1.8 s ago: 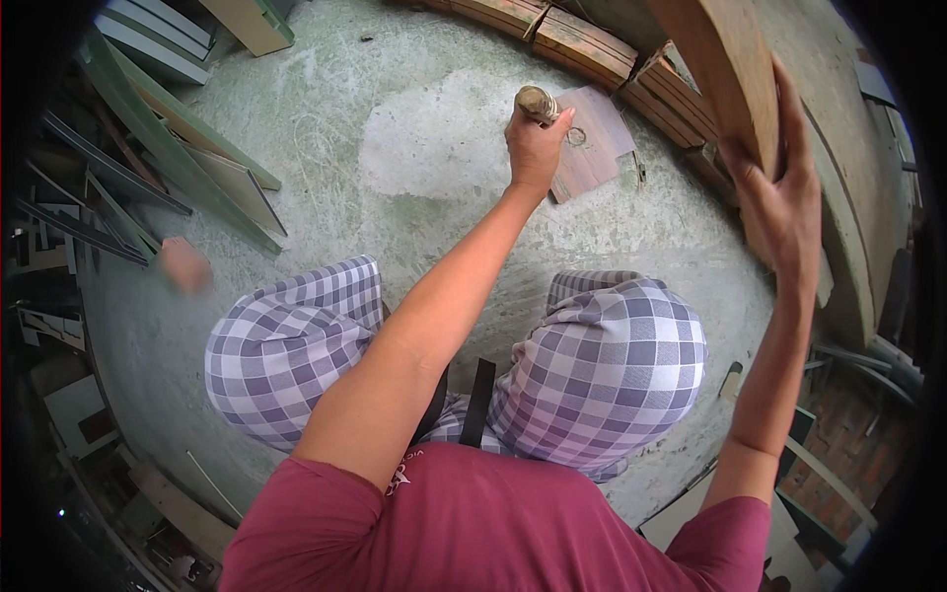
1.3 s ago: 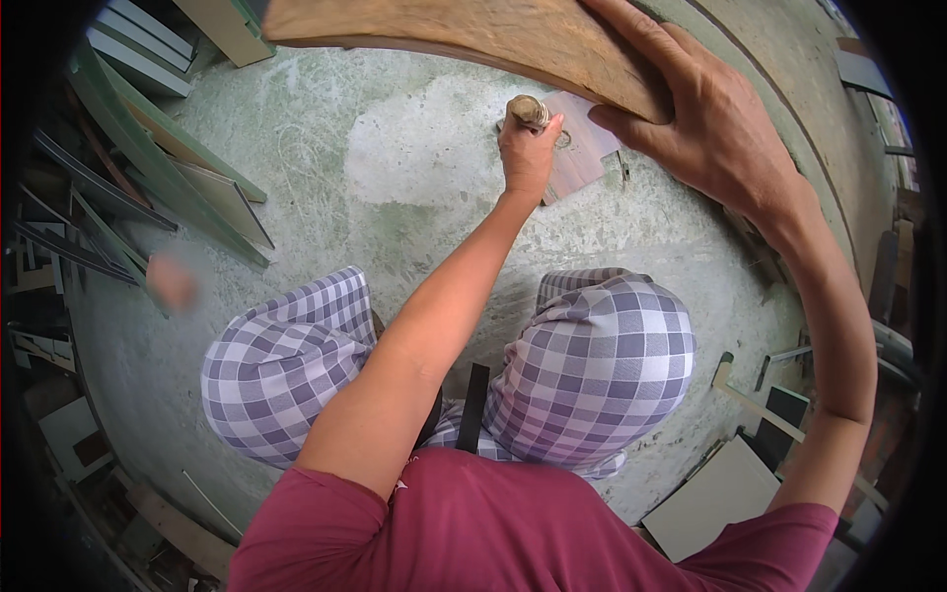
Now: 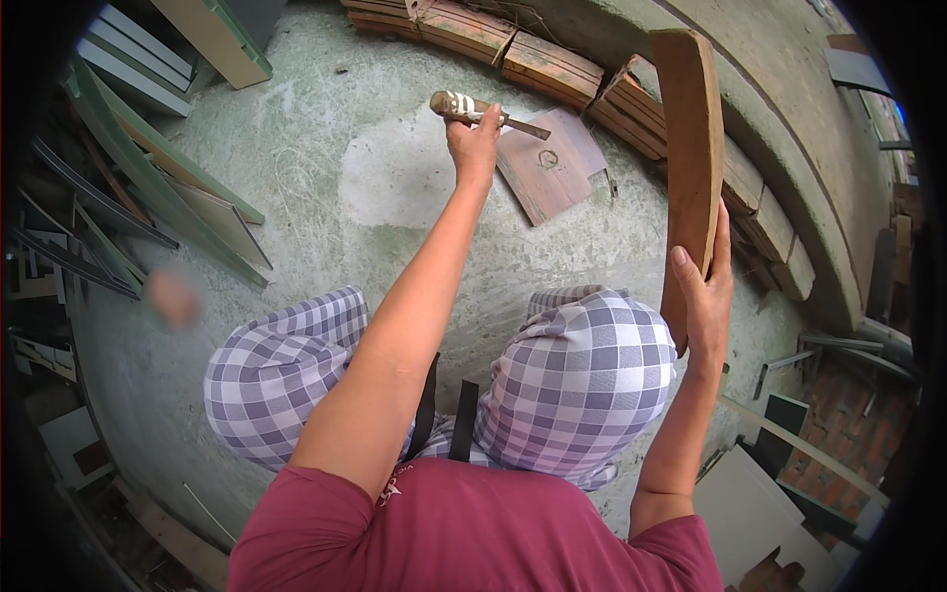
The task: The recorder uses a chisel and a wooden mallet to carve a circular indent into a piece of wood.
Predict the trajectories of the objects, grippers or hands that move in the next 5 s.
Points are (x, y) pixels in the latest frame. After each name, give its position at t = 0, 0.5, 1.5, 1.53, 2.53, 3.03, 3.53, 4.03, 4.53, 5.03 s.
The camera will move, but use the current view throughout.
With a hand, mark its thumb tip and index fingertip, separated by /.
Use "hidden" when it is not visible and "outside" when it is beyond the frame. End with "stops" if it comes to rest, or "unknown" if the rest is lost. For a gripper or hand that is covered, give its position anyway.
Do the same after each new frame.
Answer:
wood-handled chisel: (487, 115) (503, 122) (511, 130) (510, 123) (531, 118) (529, 117) (487, 118) (510, 126) (504, 127) (515, 124)
curved wooden block used as mallet: (692, 185) (686, 187) (530, 99) (509, 80) (578, 38) (620, 110) (647, 192) (645, 200) (636, 202) (726, 99)
flat wooden board with circular indent: (547, 164) (547, 164) (547, 164) (547, 164) (547, 164) (547, 164) (531, 178) stops
left hand: (495, 107)/(476, 107) (524, 120)/(503, 117) (532, 124)/(509, 106) (531, 123)/(509, 105) (547, 119)/(522, 98) (547, 121)/(523, 103) (509, 117)/(476, 105) (528, 131)/(503, 116) (522, 130)/(497, 118) (530, 131)/(510, 117)
right hand: (668, 251)/(716, 196) (664, 253)/(711, 205) (582, 144)/(557, 63) (577, 134)/(548, 46) (570, 99)/(574, 2) (621, 175)/(655, 117) (638, 249)/(667, 211) (634, 255)/(666, 222) (627, 256)/(656, 224) (710, 84)/(740, 44)

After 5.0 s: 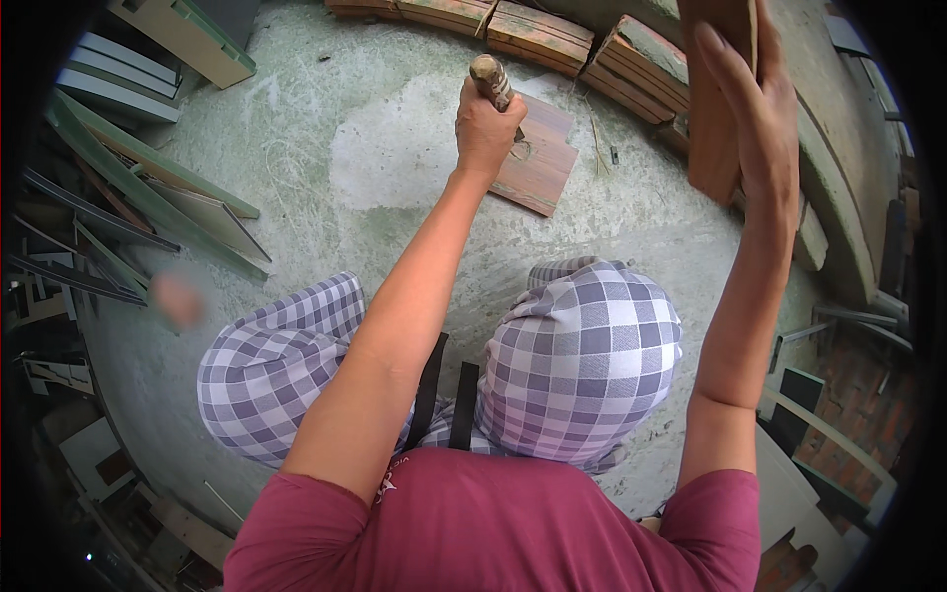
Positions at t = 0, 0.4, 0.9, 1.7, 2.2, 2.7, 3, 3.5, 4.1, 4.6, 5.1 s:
wood-handled chisel: (500, 95) (503, 97) (496, 92) (449, 113) (460, 94) (471, 101) (484, 103) (484, 100) (494, 99) (456, 112) (483, 97)
curved wooden block used as mallet: (721, 52) (468, 24) (560, 9) (605, 88) (628, 89) (616, 91) (655, 38) (413, 29) (470, 34) (574, 86) (627, 220)
left hand: (517, 100)/(495, 89) (521, 101)/(497, 87) (516, 96)/(491, 87) (450, 99)/(440, 102) (470, 84)/(448, 85) (490, 98)/(459, 92) (506, 101)/(474, 92) (507, 107)/(479, 96) (512, 100)/(482, 87) (463, 100)/(443, 100) (499, 93)/(469, 86)
right hand: (699, 34)/outside (528, 73)/outside (525, 36)/outside (607, 144)/(638, 86) (618, 133)/(655, 74) (609, 137)/(643, 77) (610, 12)/outside (486, 84)/outside (534, 95)/(517, 11) (586, 154)/(614, 87) (630, 269)/(658, 230)

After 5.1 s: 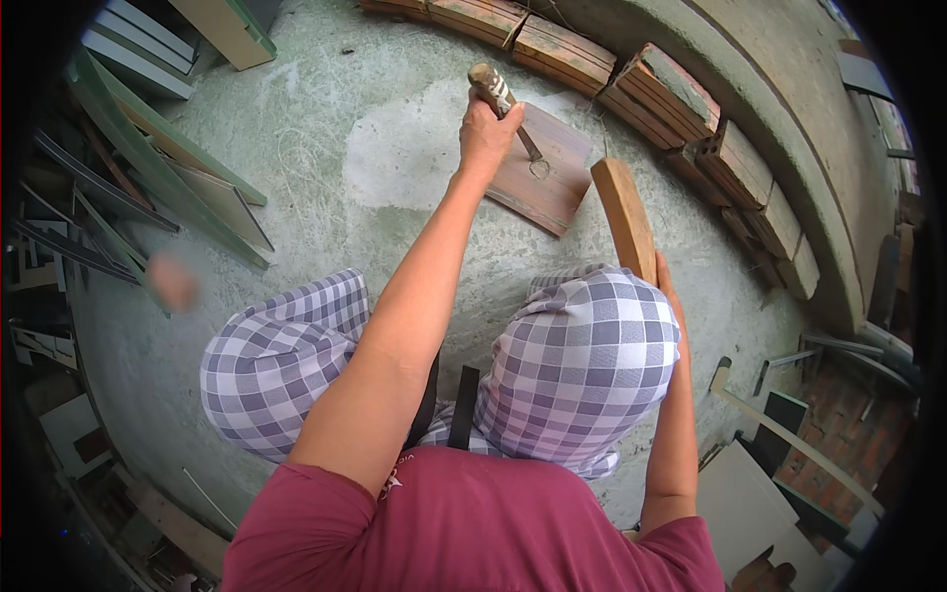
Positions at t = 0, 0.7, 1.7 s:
wood-handled chisel: (505, 107) (485, 106) (458, 90)
curved wooden block used as mallet: (632, 240) (606, 246) (594, 191)
flat wooden board with circular indent: (539, 170) (528, 163) (503, 147)
left hand: (522, 105)/(492, 94) (504, 103)/(470, 91) (474, 90)/(444, 78)
right hand: (631, 287)/(660, 251) (603, 255)/(616, 245) (588, 232)/(624, 205)

